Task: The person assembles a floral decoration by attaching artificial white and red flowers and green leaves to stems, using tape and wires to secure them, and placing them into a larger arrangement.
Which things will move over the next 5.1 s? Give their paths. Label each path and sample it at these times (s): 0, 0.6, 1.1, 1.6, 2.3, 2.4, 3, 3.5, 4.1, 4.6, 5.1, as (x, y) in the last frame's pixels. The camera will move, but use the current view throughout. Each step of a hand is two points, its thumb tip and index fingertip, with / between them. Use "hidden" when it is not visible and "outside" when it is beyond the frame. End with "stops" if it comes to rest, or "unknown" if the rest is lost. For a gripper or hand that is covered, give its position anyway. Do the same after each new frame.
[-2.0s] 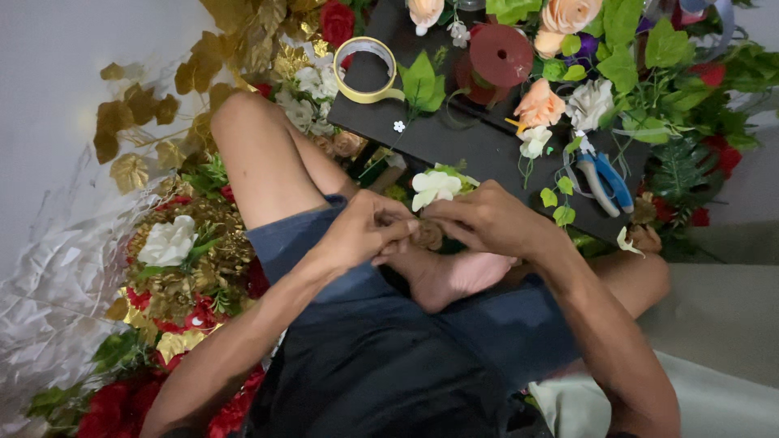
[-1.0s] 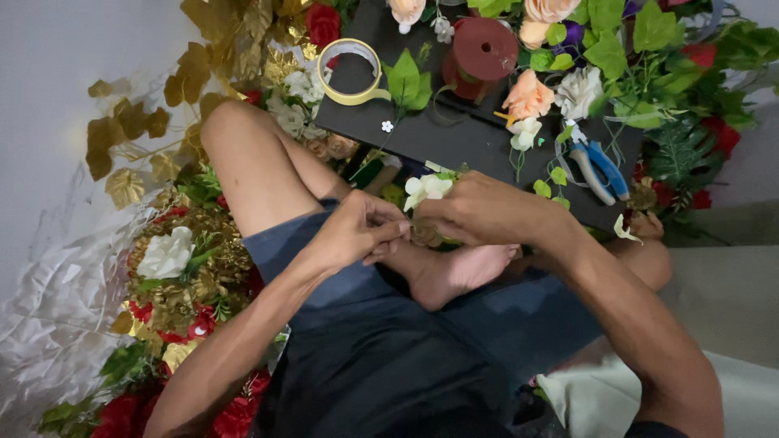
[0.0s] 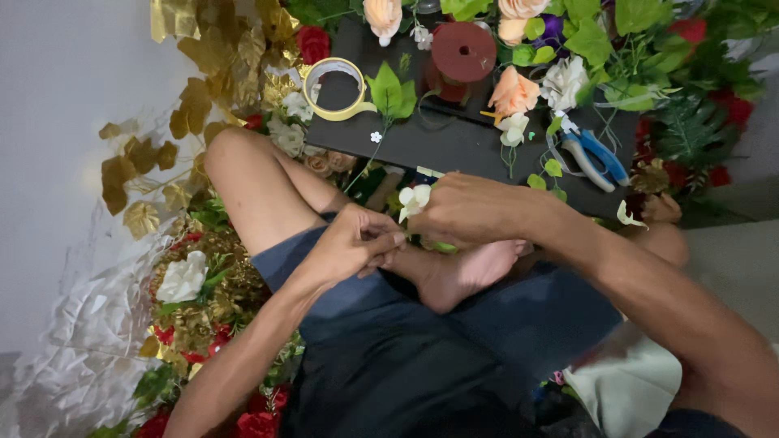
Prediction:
white and green artificial flower bunch with leaves: (416, 201) (417, 203) (417, 210) (416, 206) (419, 201) (419, 200) (415, 201) (412, 195) (407, 158) (400, 168) (398, 167)
left hand: (403, 246)/(404, 258) (405, 248)/(408, 258) (410, 256)/(407, 265) (407, 251)/(408, 258) (408, 243)/(409, 253) (409, 243)/(412, 252) (405, 245)/(408, 255) (402, 241)/(404, 250) (393, 210)/(401, 226) (387, 223)/(392, 242) (386, 220)/(396, 236)
right hand: (426, 235)/(443, 239) (424, 239)/(420, 232) (432, 256)/(425, 245) (428, 243)/(417, 237) (429, 241)/(447, 242) (432, 238)/(429, 241) (426, 237)/(426, 240) (423, 235)/(420, 233) (415, 214)/(409, 214) (404, 238)/(411, 245) (406, 240)/(404, 231)

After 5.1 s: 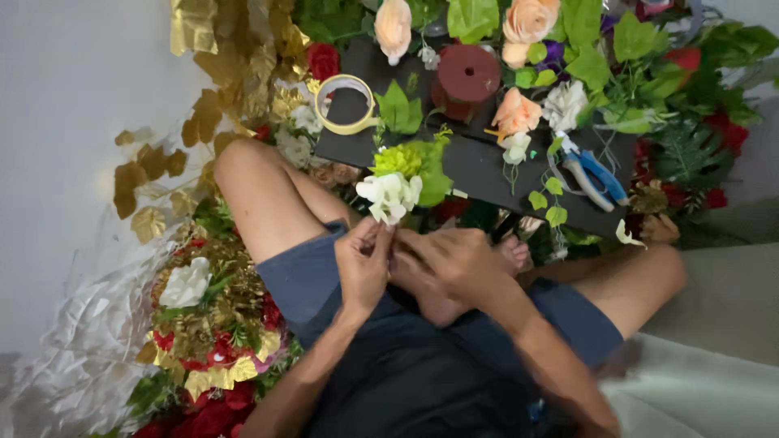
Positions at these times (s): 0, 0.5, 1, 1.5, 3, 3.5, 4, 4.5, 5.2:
white and green artificial flower bunch with leaves: (403, 180) (415, 189) (402, 196) (420, 209) (408, 193) (419, 201) (428, 222) (423, 230) (427, 205)
left hand: (390, 232)/(399, 248) (408, 241)/(415, 247) (390, 244)/(399, 239) (390, 253)/(398, 262) (399, 249)/(399, 255) (403, 247)/(405, 251) (407, 258)/(410, 257) (414, 256)/(411, 264) (409, 251)/(411, 262)
right hand: (410, 251)/(408, 243) (422, 229)/(425, 223) (419, 242)/(420, 222) (442, 221)/(436, 206) (453, 202)/(451, 208) (477, 235)/(530, 141) (421, 235)/(403, 214) (420, 213)/(390, 223) (461, 177)/(455, 177)

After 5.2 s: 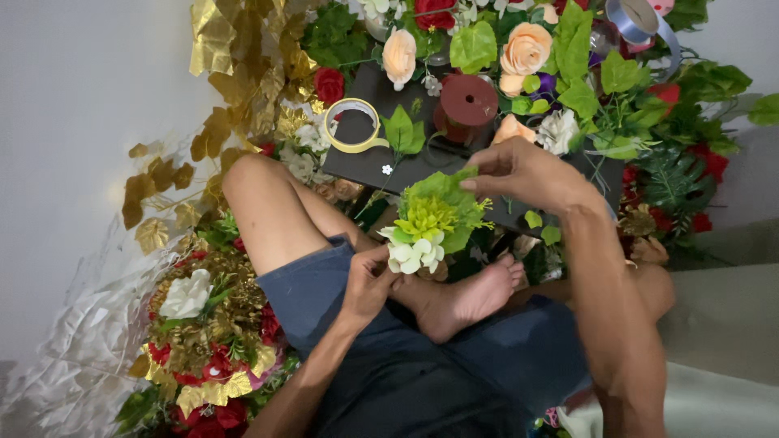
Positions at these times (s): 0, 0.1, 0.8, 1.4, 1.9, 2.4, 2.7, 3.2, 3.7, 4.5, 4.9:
white and green artificial flower bunch with leaves: (428, 220) (430, 222) (401, 191) (406, 182) (406, 194) (409, 218) (389, 231) (397, 215) (391, 214) (393, 206) (400, 202)
left hand: (410, 265)/(412, 275) (413, 267)/(414, 276) (407, 248)/(411, 252) (411, 228)/(410, 215) (415, 250)/(411, 214) (381, 216)/(386, 217) (412, 223)/(380, 203) (393, 236)/(393, 216) (393, 220)/(385, 218) (354, 199)/(362, 181) (369, 185)/(382, 167)
right hand: (462, 194)/(456, 195) (454, 183)/(457, 192) (504, 133)/(460, 139) (423, 221)/(417, 217) (421, 229)/(423, 238) (428, 235)/(421, 237) (420, 248)/(413, 249) (426, 227)/(423, 219) (421, 238)/(413, 232) (407, 249)/(400, 250) (413, 242)/(411, 238)

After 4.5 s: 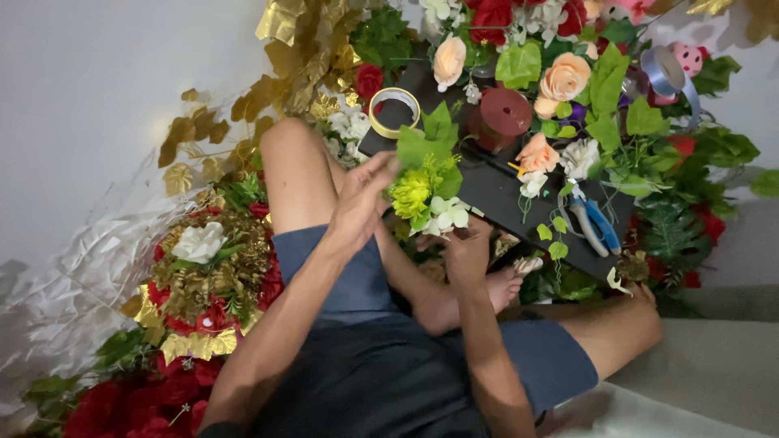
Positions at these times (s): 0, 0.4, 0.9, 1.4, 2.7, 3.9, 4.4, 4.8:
white and green artificial flower bunch with leaves: (426, 189) (432, 188) (442, 178) (534, 118) (553, 97) (559, 107) (552, 106) (585, 115)
left hand: (397, 171)/(404, 159) (409, 164)/(424, 150) (415, 132)/(431, 137) (402, 174)/(428, 174) (612, 95)/(532, 67) (559, 81)/(540, 76) (552, 73)/(535, 64) (554, 92)/(552, 94)
right hand: (430, 231)/(424, 231) (435, 228)/(433, 225) (448, 226)/(453, 201) (515, 184)/(519, 165) (529, 165)/(529, 140) (525, 170)/(517, 163) (530, 174)/(519, 165) (554, 169)/(546, 160)

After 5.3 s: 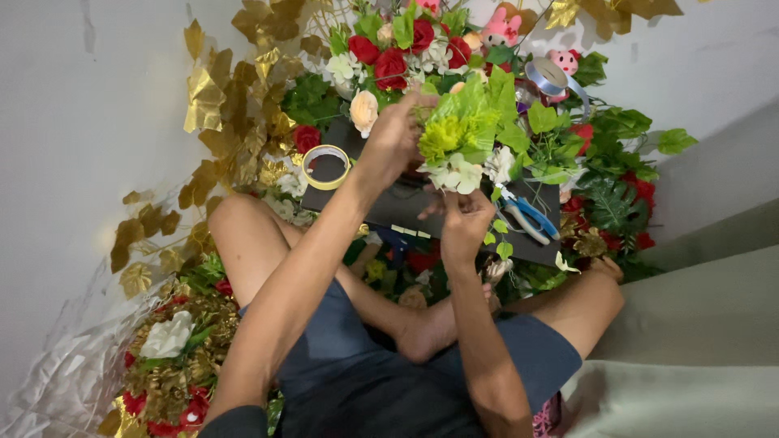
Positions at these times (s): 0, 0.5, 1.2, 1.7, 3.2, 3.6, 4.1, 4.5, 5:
white and green artificial flower bunch with leaves: (456, 137) (459, 141) (476, 150) (487, 147) (471, 151) (471, 138) (463, 139) (451, 143) (467, 149)
left hand: (426, 90)/(446, 100) (446, 116)/(462, 112) (440, 135)/(441, 118) (451, 129)/(465, 119) (418, 89)/(462, 103) (413, 102)/(422, 148) (453, 204)/(446, 150) (442, 187)/(442, 166) (446, 197)/(452, 160)
right hand: (449, 196)/(442, 191) (447, 196)/(442, 191) (462, 202)/(467, 214) (468, 203)/(469, 208) (459, 202)/(456, 193) (459, 190)/(459, 178) (457, 193)/(458, 186) (450, 192)/(449, 180) (455, 200)/(452, 196)

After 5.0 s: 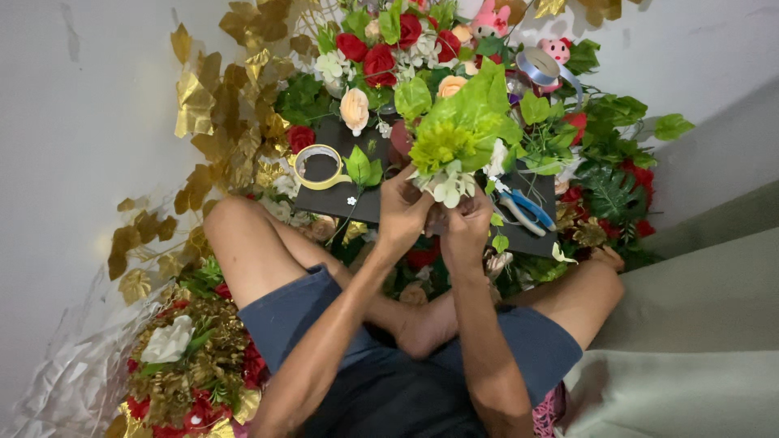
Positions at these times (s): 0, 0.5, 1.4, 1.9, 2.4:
white and green artificial flower bunch with leaves: (454, 144) (445, 152) (476, 101) (427, 22) outside
left hand: (435, 193)/(439, 155) (427, 183)/(428, 167) (383, 262)/(383, 231) (316, 291)/(335, 276) (321, 293)/(340, 283)
right hand: (445, 195)/(441, 192) (437, 200)/(435, 198) (460, 170)/(464, 166) (430, 68)/(427, 65) (464, 31)/(456, 18)

